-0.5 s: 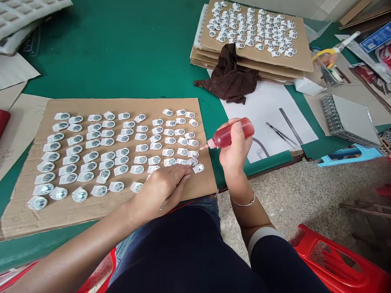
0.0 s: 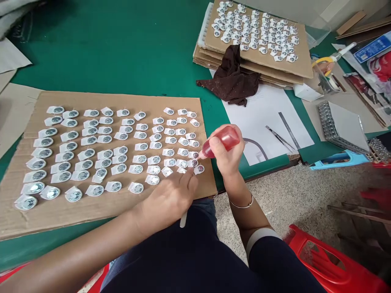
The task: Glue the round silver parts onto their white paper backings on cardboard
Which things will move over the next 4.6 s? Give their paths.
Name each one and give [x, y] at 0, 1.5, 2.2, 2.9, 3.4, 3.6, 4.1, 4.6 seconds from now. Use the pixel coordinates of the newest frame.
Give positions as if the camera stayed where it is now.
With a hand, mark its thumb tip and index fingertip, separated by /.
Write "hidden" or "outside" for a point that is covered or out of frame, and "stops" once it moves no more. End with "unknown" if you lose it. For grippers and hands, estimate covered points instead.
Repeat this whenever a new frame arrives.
red glue squeeze bottle: [221, 142] [212, 146] [215, 146] [230, 152] [228, 156] [226, 156] [225, 159] [225, 160]
metal tweezers: [187, 203] [192, 204] [192, 203] [184, 196] [176, 184] stops
left hand: [186, 185]/[193, 183] [194, 186]/[195, 186] [192, 186]/[195, 181] [184, 183]/[192, 184] [189, 177]/[194, 179] stops
right hand: [212, 137]/[218, 133] [196, 147]/[206, 139] [197, 147]/[211, 139] [213, 151]/[226, 141] [212, 154]/[225, 147] [211, 153]/[223, 147] [209, 156]/[223, 149] [208, 158]/[222, 151]

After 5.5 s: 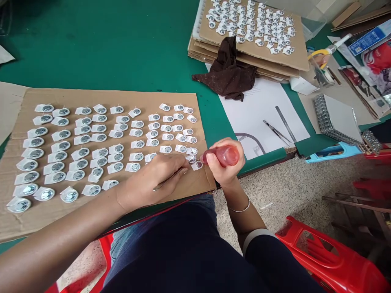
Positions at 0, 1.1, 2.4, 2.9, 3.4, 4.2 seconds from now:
red glue squeeze bottle: [222, 155] [221, 157] [216, 159] [234, 153] [245, 151] [237, 138]
metal tweezers: [171, 177] [168, 169] [168, 162] [175, 158] [184, 156] [183, 192]
left hand: [185, 171]/[189, 177] [181, 167]/[190, 167] [183, 162]/[188, 163] [186, 160]/[188, 165] [193, 157]/[193, 166] [196, 181]/[202, 179]
right hand: [206, 155]/[219, 148] [206, 156]/[217, 149] [200, 160]/[214, 150] [231, 150]/[235, 145] [245, 146]/[245, 143] [239, 134]/[239, 126]

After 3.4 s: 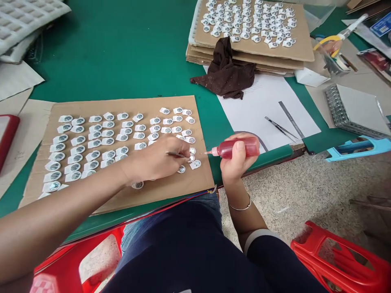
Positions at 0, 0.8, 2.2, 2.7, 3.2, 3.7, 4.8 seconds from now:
red glue squeeze bottle: [237, 148] [228, 136] [209, 145] [211, 146] [209, 145] [211, 144] [228, 152]
metal tweezers: [179, 155] [179, 189] [197, 203] [196, 202] [196, 202] [195, 202] [184, 193]
left hand: [187, 156]/[188, 164] [191, 179]/[197, 177] [196, 185]/[199, 183] [196, 186]/[198, 188] [196, 186]/[198, 189] [194, 187]/[198, 186] [188, 181]/[193, 185]
right hand: [236, 143]/[238, 140] [229, 131]/[231, 124] [194, 149]/[204, 136] [195, 149]/[205, 137] [195, 149]/[204, 137] [196, 147]/[207, 135] [212, 153]/[224, 142]

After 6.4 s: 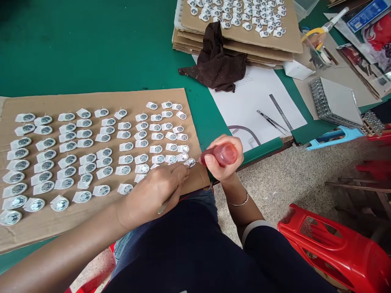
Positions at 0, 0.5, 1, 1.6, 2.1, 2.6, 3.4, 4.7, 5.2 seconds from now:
red glue squeeze bottle: [221, 155] [221, 154] [219, 154] [218, 155] [216, 157] [218, 156] [223, 161] [185, 144] [176, 149]
metal tweezers: hidden [172, 193] [167, 182] [165, 177] [165, 177] [165, 177] [165, 178] [156, 216] [165, 219]
right hand: [206, 156]/[217, 145] [206, 156]/[217, 145] [204, 156]/[215, 146] [203, 159]/[214, 148] [201, 161]/[213, 147] [203, 160]/[214, 148] [230, 146]/[216, 155] [170, 142]/[182, 131] [160, 155]/[170, 141]

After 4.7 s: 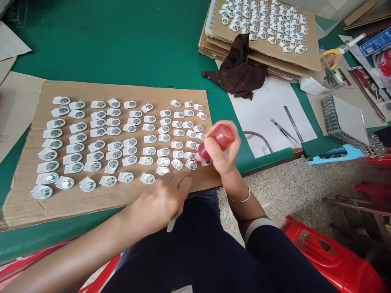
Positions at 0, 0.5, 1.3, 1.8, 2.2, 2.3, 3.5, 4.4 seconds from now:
red glue squeeze bottle: [217, 141] [207, 145] [207, 145] [208, 144] [209, 144] [210, 144] [213, 146] [226, 163]
metal tweezers: [178, 205] [186, 209] [186, 209] [185, 209] [185, 208] [185, 208] hidden [168, 168]
right hand: [205, 138]/[214, 129] [191, 148]/[202, 137] [192, 148]/[202, 137] [191, 148]/[204, 134] [192, 147]/[206, 134] [192, 148]/[206, 135] [194, 151]/[208, 138] [212, 164]/[225, 153]

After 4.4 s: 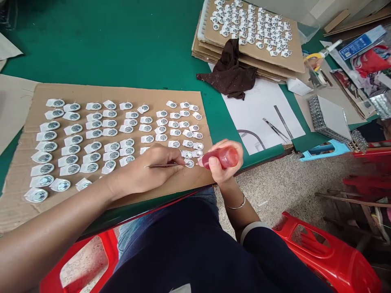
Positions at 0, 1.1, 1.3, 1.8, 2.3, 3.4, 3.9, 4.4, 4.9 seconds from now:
red glue squeeze bottle: [221, 158] [220, 160] [220, 159] [220, 158] [217, 160] [245, 118] [227, 112] [203, 123] [191, 130]
metal tweezers: [166, 166] [165, 165] [165, 164] [165, 163] [164, 162] [157, 161] [164, 168] [179, 190] [182, 192]
left hand: [181, 166]/[185, 170] [182, 165]/[186, 169] [181, 165]/[185, 168] [180, 165]/[185, 168] [179, 166]/[184, 168] [180, 162]/[183, 162] [177, 163]/[186, 163] [181, 173]/[184, 176] [182, 176]/[185, 175]
right hand: [208, 159]/[220, 148] [206, 162]/[218, 150] [205, 161]/[217, 150] [208, 161]/[218, 150] [205, 164]/[216, 151] [258, 106]/[248, 111] [223, 101]/[214, 111] [185, 124]/[195, 124] [175, 138]/[185, 132]

